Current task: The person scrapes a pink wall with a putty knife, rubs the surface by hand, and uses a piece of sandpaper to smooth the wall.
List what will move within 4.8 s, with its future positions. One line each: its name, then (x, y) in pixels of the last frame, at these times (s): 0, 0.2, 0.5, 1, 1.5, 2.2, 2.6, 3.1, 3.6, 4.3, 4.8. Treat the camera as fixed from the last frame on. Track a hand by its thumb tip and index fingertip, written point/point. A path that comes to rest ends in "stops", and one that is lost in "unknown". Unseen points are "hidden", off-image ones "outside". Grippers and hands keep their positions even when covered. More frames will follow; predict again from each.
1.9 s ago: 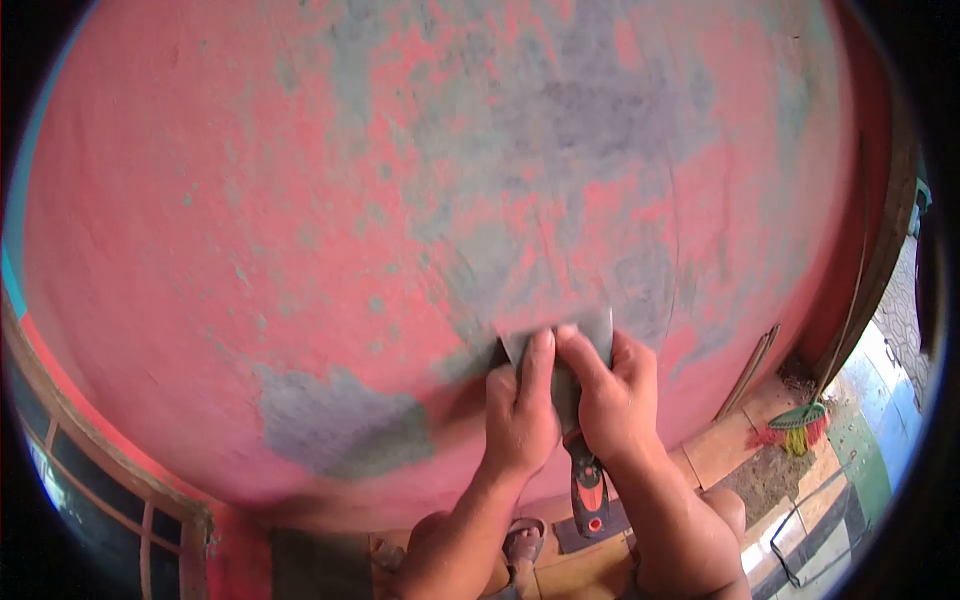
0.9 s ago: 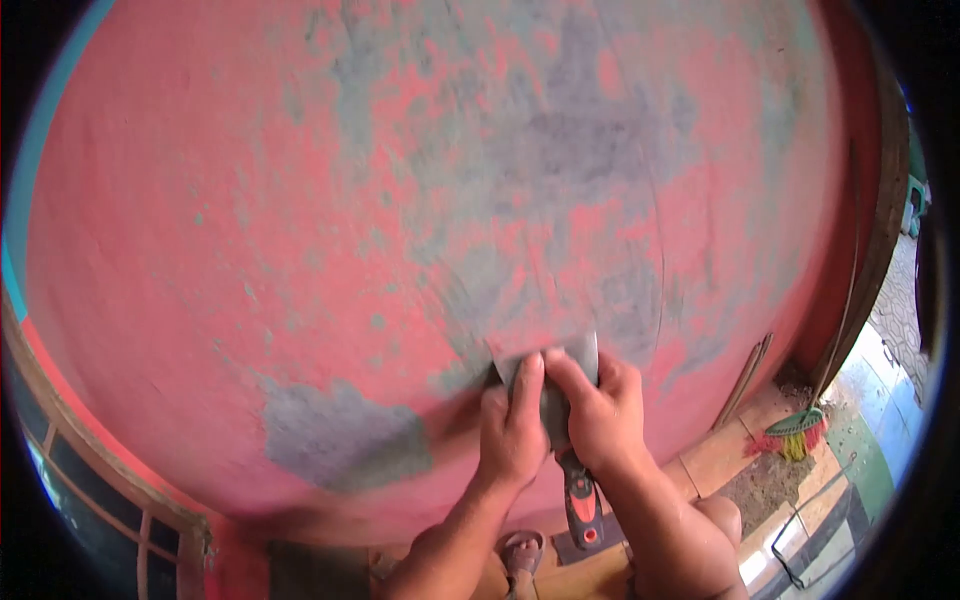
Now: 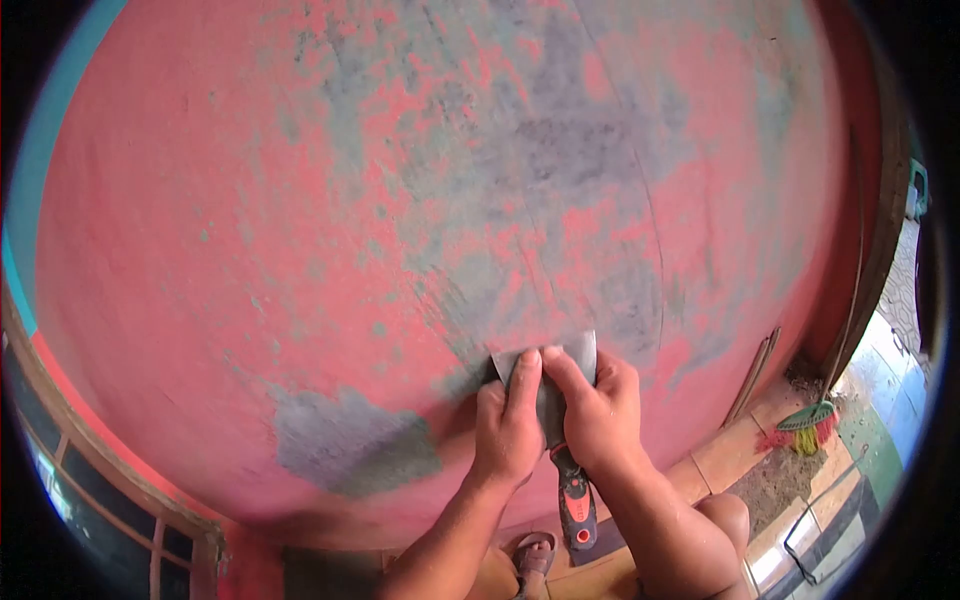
putty knife with black and orange handle: (554, 426) (556, 439) (550, 432) (551, 433) (551, 439) (556, 441) (562, 425) (644, 389) (709, 361) (553, 451) (463, 471)
left hand: (522, 353)/(556, 362) (530, 362)/(556, 359) (522, 354)/(553, 355) (526, 363)/(557, 369) (523, 358)/(557, 369) (530, 358)/(562, 365) (534, 349)/(562, 356) (581, 408)/(568, 427) (576, 460)/(583, 404) (530, 441)/(552, 421) (424, 441)/(458, 460)
right hand: (556, 351)/(553, 378) (559, 355)/(556, 381) (554, 353)/(550, 376) (555, 360)/(554, 386) (555, 355)/(552, 382) (561, 357)/(559, 382) (564, 346)/(561, 374) (656, 308)/(639, 325) (734, 290)/(715, 302) (557, 389)/(547, 404) (456, 486)/(474, 496)

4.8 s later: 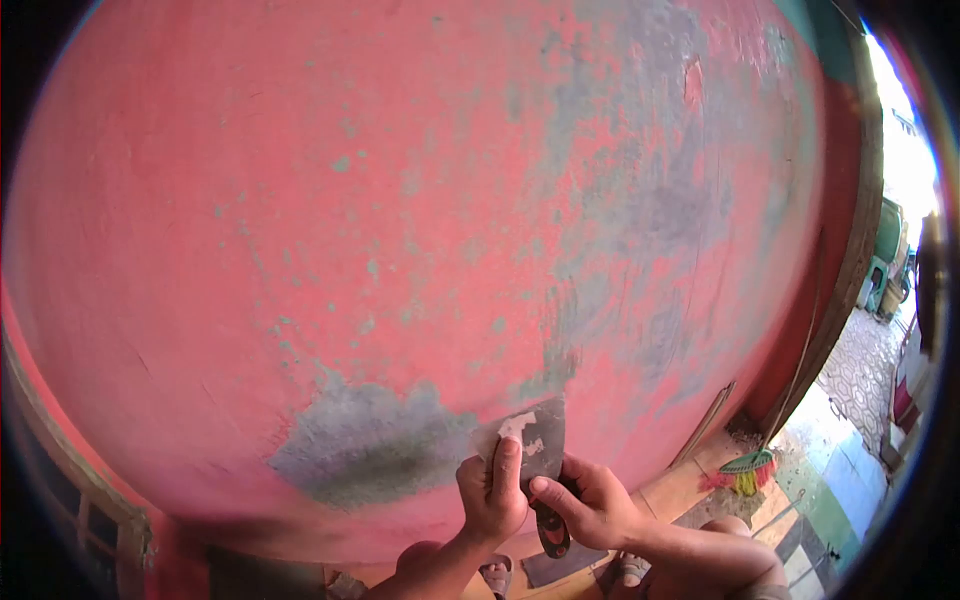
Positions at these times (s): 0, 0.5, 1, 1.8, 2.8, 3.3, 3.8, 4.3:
putty knife with black and orange handle: (540, 468) (560, 459) (581, 450) (586, 430) (580, 435) (574, 441) (575, 441) (582, 441)
left hand: (506, 440)/(527, 459) (529, 438)/(544, 437) (557, 409)/(582, 413) (533, 412)/(554, 415) (543, 384)/(557, 380) (521, 391)/(562, 398) (539, 389)/(562, 413) (554, 385)/(586, 389)
right hand: (540, 480)/(544, 492) (571, 483)/(558, 495) (591, 449)/(580, 496) (615, 471)/(613, 418) (570, 370)/(568, 387) (573, 378)/(560, 390) (582, 378)/(566, 387) (596, 373)/(575, 381)

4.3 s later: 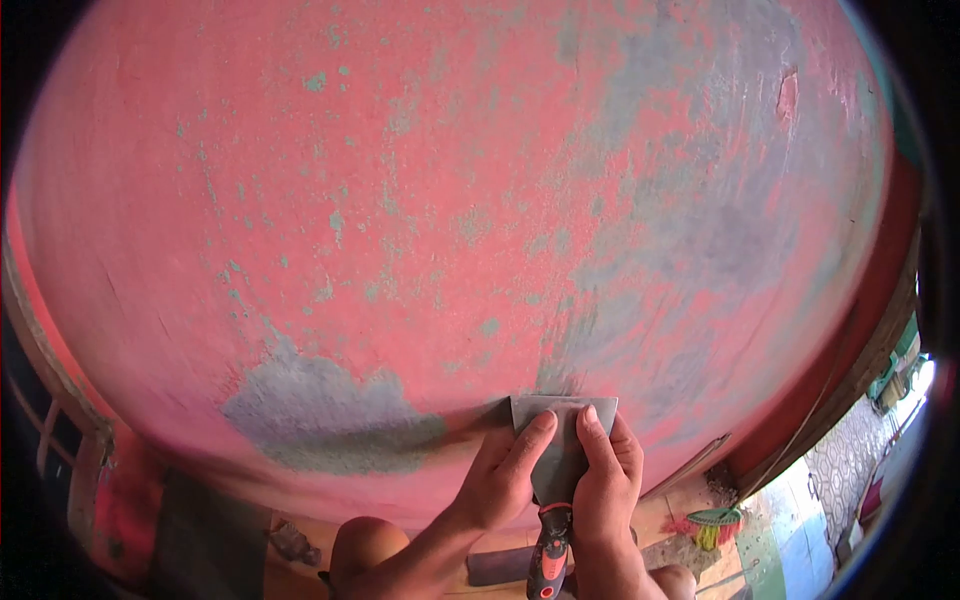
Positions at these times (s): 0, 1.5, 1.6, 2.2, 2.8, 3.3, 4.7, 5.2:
putty knife with black and orange handle: (557, 483) (560, 484) (554, 488) (553, 484) (549, 485) (550, 486) (545, 479) (532, 482)
left hand: (543, 412)/(579, 424) (544, 417)/(569, 426) (543, 418)/(567, 427) (539, 409)/(563, 433) (539, 412)/(563, 429) (536, 412)/(561, 430) (531, 408)/(556, 419) (517, 411)/(540, 418)
right hand: (595, 410)/(569, 411) (582, 410)/(554, 422) (580, 412)/(554, 418) (578, 410)/(554, 418) (577, 410)/(551, 420) (573, 412)/(550, 423) (568, 403)/(546, 419) (555, 407)/(534, 422)

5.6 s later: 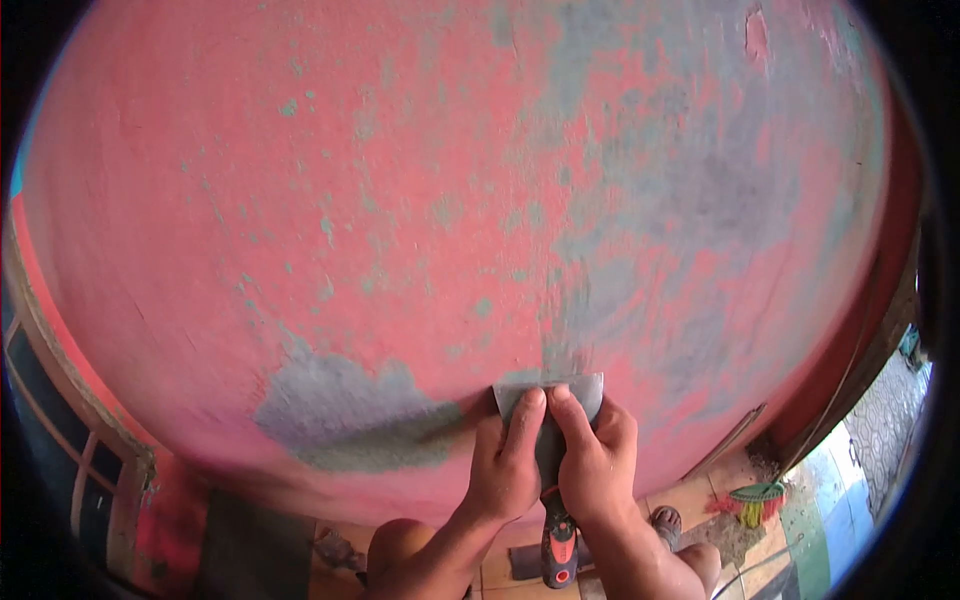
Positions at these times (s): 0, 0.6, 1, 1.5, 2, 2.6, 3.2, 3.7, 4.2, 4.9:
putty knife with black and orange handle: (550, 468) (545, 467) (533, 475) (535, 474) (534, 477) (530, 475) (528, 475) (532, 482) (702, 404) (711, 463)
left hand: (528, 395)/(552, 393) (520, 389)/(547, 396) (517, 412)/(546, 416) (514, 401)/(540, 401) (518, 406)/(545, 412) (513, 404)/(540, 430) (512, 407)/(541, 418) (516, 418)/(544, 430) (525, 454)/(460, 404) (569, 455)/(575, 415)
right hand: (563, 392)/(548, 410) (559, 395)/(543, 410) (551, 406)/(536, 419) (547, 401)/(536, 416) (547, 404)/(537, 418) (543, 404)/(534, 414) (542, 403)/(532, 419) (545, 413)/(534, 424) (752, 319)/(726, 321) (736, 412)/(726, 410)

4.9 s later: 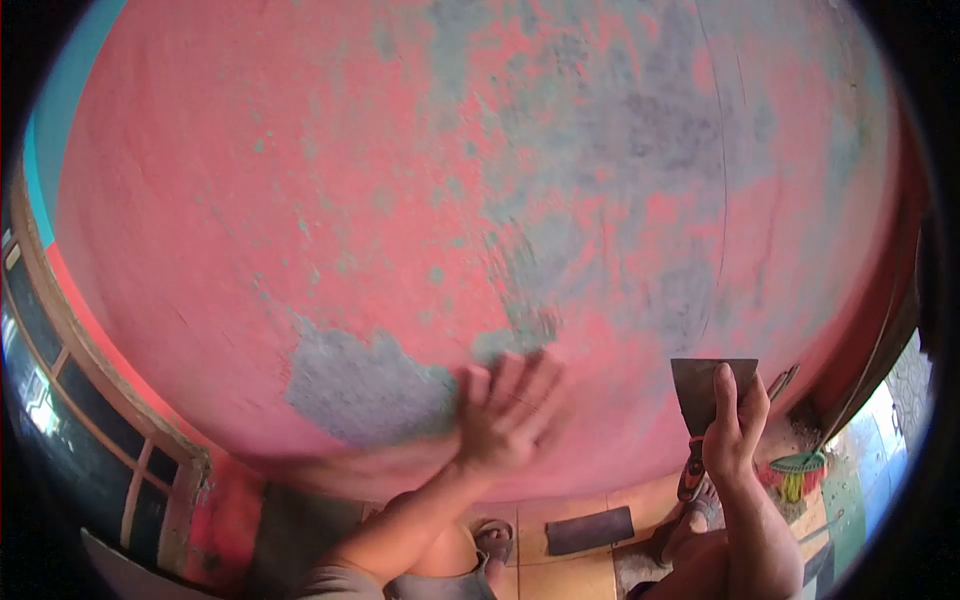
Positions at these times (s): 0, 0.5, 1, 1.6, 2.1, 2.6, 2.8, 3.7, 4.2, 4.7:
putty knife with black and orange handle: (702, 426) (697, 429) (687, 429) (695, 424) (696, 425) (699, 438) (706, 439) (700, 446) (731, 441) (706, 435)
left hand: (554, 416)/(555, 375) (423, 409)/(385, 374) (401, 434)/(368, 406) (353, 423)/(302, 409) (350, 428)/(300, 413) (343, 436)/(289, 417) (346, 419)/(290, 401) (527, 482)/(545, 444) (500, 273)/(501, 175) outside
right hand: (726, 370)/(718, 368) (719, 373)/(711, 375) (712, 368)/(704, 372) (720, 369)/(710, 368) (725, 365)/(715, 365) (724, 377)/(715, 381) (730, 377)/(720, 383) (710, 388)/(704, 395) (749, 375)/(736, 387) (717, 380)/(707, 380)

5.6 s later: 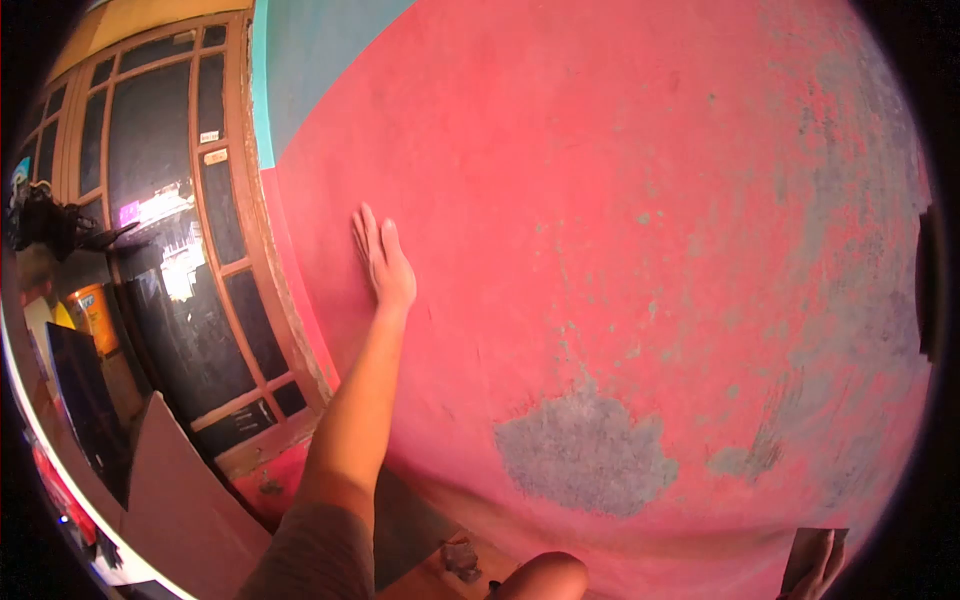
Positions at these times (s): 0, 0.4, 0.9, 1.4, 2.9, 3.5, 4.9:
putty knife with black and orange handle: (802, 576) (794, 579) (743, 588) (766, 559) (710, 568) stops
left hand: (388, 224)/(363, 207) (431, 396)/(415, 394) (665, 524)/(646, 472) (746, 540)/(747, 526) (726, 510)/(738, 531) (731, 510)/(738, 520) (731, 511)/(734, 531)
right hand: (823, 546)/(829, 525) (836, 542)/(839, 525) (781, 548)/(781, 544) (834, 473)/(809, 498) (754, 509)/(738, 528) stops

